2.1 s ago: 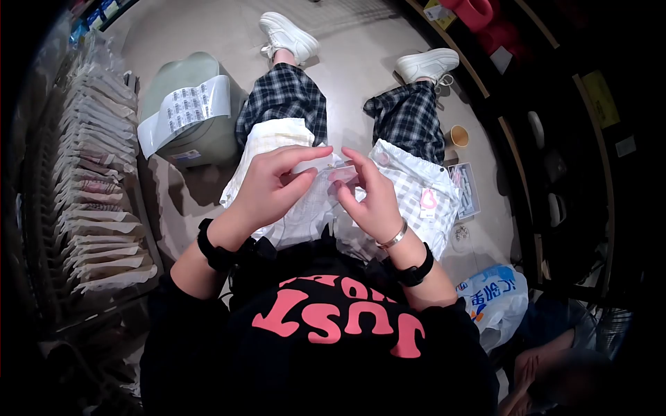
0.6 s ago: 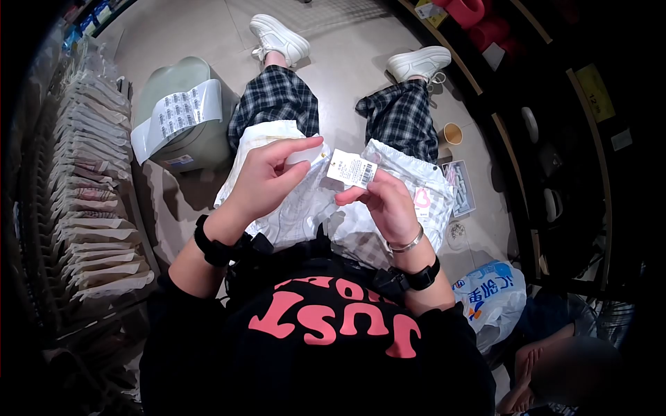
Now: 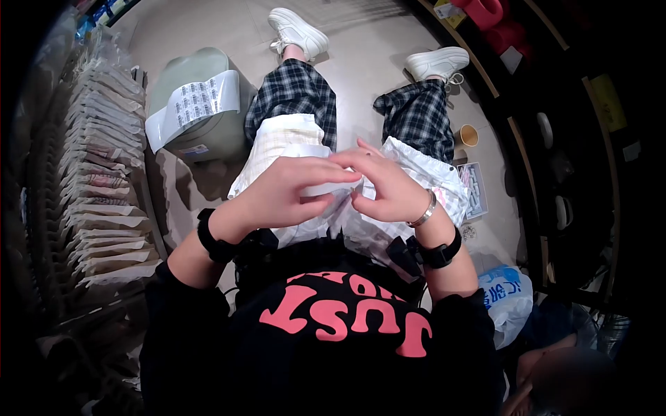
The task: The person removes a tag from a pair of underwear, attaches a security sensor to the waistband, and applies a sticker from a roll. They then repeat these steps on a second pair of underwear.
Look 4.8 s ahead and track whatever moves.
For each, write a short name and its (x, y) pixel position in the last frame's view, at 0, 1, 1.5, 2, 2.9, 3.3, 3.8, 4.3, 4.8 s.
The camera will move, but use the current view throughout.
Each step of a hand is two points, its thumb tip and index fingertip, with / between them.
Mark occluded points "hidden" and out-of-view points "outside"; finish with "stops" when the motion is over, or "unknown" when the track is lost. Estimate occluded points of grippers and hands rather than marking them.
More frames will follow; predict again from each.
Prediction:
white plaid underwear: (317, 213) (288, 298) (283, 208) (290, 196) stops
gray security sensor: hidden hidden hidden hidden hidden hidden hidden (494, 196) (297, 183)
left hand: (330, 197)/(359, 177) (152, 303)/(146, 307) (231, 206)/(240, 196) (246, 188)/(259, 169) (356, 180)/(376, 168) (355, 180)/(373, 168) (344, 179)/(362, 167) (371, 208)/(388, 194) (277, 177)/(284, 167)
right hand: (359, 188)/(336, 168) (420, 328)/(422, 327) (338, 197)/(323, 194) (445, 211)/(443, 197) (474, 237)/(475, 236) (481, 235)/(481, 239) (473, 203)/(473, 204) (494, 208)/(497, 206) (325, 187)/(333, 182)

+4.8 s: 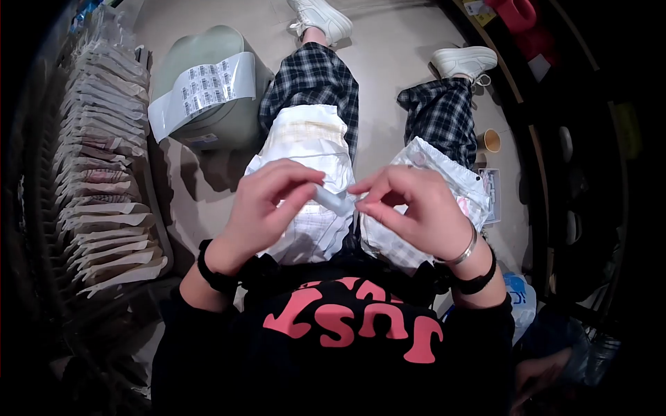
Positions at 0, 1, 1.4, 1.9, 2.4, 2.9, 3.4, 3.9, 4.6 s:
gray security sensor: (333, 201) (297, 137) (297, 139) (298, 138) (300, 139) (301, 139) (300, 149) (293, 159) (301, 160)
left hand: (308, 190)/(317, 179) (301, 152)/(292, 135) (295, 151)/(293, 136) (297, 151)/(294, 135) (298, 150)/(297, 135) (298, 151)/(297, 136) (299, 157)/(295, 146) (290, 165)/(297, 165) (297, 168)/(298, 162)
right hand: (366, 208)/(377, 203) (325, 144)/(323, 141) (310, 164)/(309, 158) (315, 165)/(314, 160) (313, 164)/(314, 159) (314, 165)/(315, 160) (313, 158)/(314, 156) (323, 177)/(318, 171) (322, 175)/(321, 169)

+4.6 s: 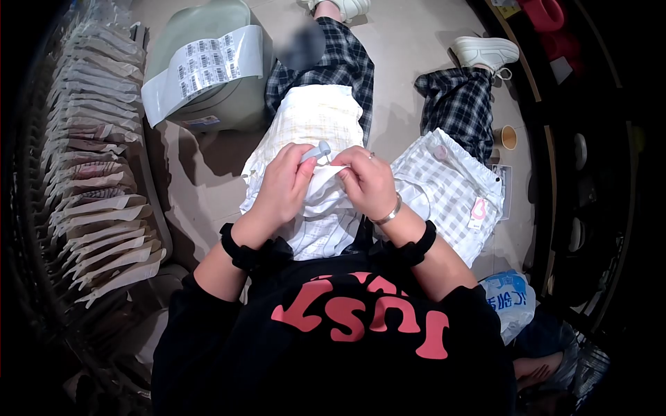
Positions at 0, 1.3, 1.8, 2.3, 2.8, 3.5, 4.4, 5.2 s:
white plaid underwear: (323, 213) (335, 217) (320, 202) (330, 201) (328, 208) (320, 214) (467, 236) (473, 209)
gray security sensor: (316, 152) (330, 164) hidden hidden hidden (331, 158) hidden hidden
pink heart hang tag: hidden hidden (326, 187) (342, 186) (340, 187) (365, 208) (481, 229) (482, 228)
left hand: (312, 161)/(313, 154) (328, 187)/(330, 161) (265, 187)/(275, 172) (285, 184)/(297, 173) (290, 197)/(305, 183) (231, 193)/(240, 174) (444, 159)/(439, 137) (453, 189)/(460, 171)
right hand: (340, 171)/(339, 164) (348, 163)/(352, 157) (452, 211)/(451, 207) (497, 220)/(497, 213) (413, 206)/(406, 199) (424, 178)/(435, 181) (481, 242)/(497, 223) (524, 215)/(521, 210)

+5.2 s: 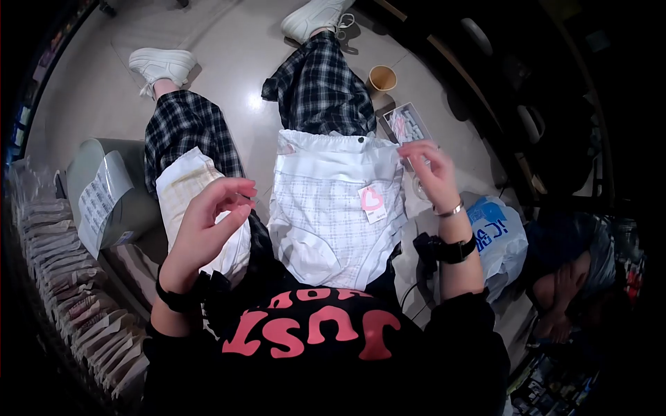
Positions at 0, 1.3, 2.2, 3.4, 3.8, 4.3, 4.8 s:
left hand: (246, 211)/(251, 187) (242, 205)/(251, 185) (264, 263)/(267, 259) (267, 253)/(269, 250) (268, 256)/(272, 256) (268, 256)/(270, 257) (272, 252)/(271, 251)
right hand: (411, 159)/(403, 155) (376, 74)/(376, 73) (282, 252)/(281, 246) (284, 247)/(286, 245) (285, 249)/(289, 248) (288, 248)/(288, 248) (294, 248)/(287, 246)

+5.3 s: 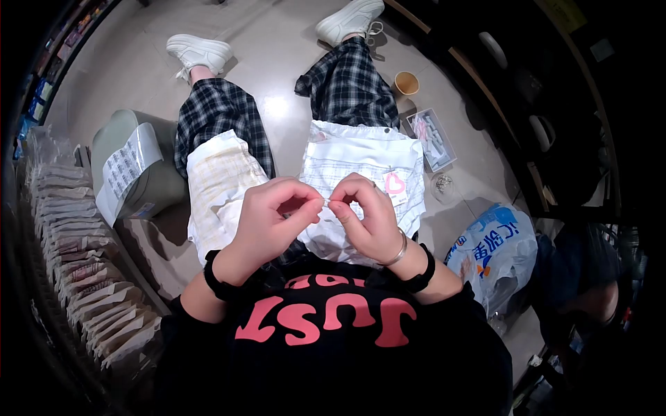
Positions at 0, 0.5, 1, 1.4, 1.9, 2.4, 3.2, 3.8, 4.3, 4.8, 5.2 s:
cream plaid underwear: (221, 187) (221, 187) (221, 187) (221, 187) (221, 187) (221, 187) (221, 187) (221, 187) (236, 205) (216, 198) (225, 196)
pink heart hang tag: hidden hidden hidden hidden (444, 129) (305, 228) (261, 229) (231, 229) (225, 226) (220, 224) (217, 223)
small safety pin: (326, 201) (307, 183) (314, 175) (312, 177) (310, 192) (276, 232) (248, 238) (229, 219) hidden hidden hidden
left hand: (318, 205)/(317, 203) (302, 183)/(302, 183) (308, 175)/(308, 175) (306, 178)/(305, 177) (304, 195)/(301, 192) (270, 238)/(265, 235) (245, 241)/(231, 246) (222, 239)/(212, 228) (207, 210)/(200, 207) (206, 220)/(201, 220) (187, 186)/(178, 170)
right hand: (332, 205)/(336, 198) (444, 117)/(443, 115) (421, 141)/(425, 135) (430, 138)/(431, 137) (454, 129)/(450, 124) (318, 221)/(310, 210) (263, 248)/(254, 246) (246, 218)/(242, 216) (239, 215)/(240, 210) (213, 218)/(211, 214) (222, 223)/(226, 220)

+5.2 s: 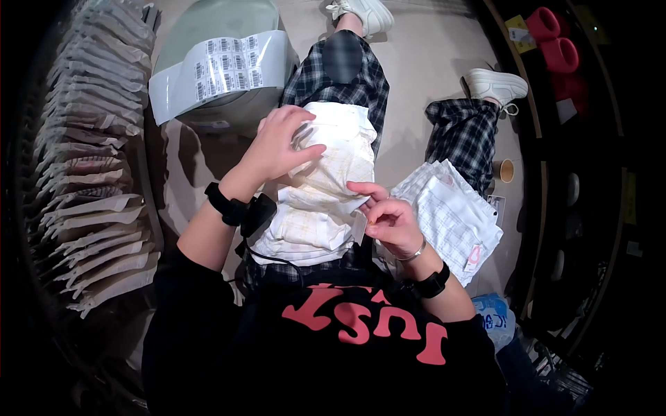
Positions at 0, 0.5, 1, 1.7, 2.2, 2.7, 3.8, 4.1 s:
cream plaid underwear: (325, 172) (327, 171) (321, 187) (321, 192) (321, 191) (323, 193) stops
pink heart hang tag: (358, 226) (365, 222) (372, 206) (358, 203) (358, 201) (354, 193) (352, 186) (355, 187)
small safety pin: hidden hidden hidden (356, 186) (359, 182) (351, 177) (358, 169) (361, 170)
left hand: (316, 148)/(311, 120) (320, 146)/(314, 137) (293, 191)/(290, 180) (341, 186)/(325, 166) (338, 182)/(325, 165) (341, 183)/(330, 165) (342, 171)/(344, 160) (345, 181)/(355, 168)
right hand: (367, 231)/(371, 229) (362, 239)/(365, 235) (366, 204)/(366, 194) (359, 198)/(362, 191) (360, 192)/(364, 185) (355, 185)/(358, 178) (359, 177)/(365, 172) (363, 177)/(368, 172)

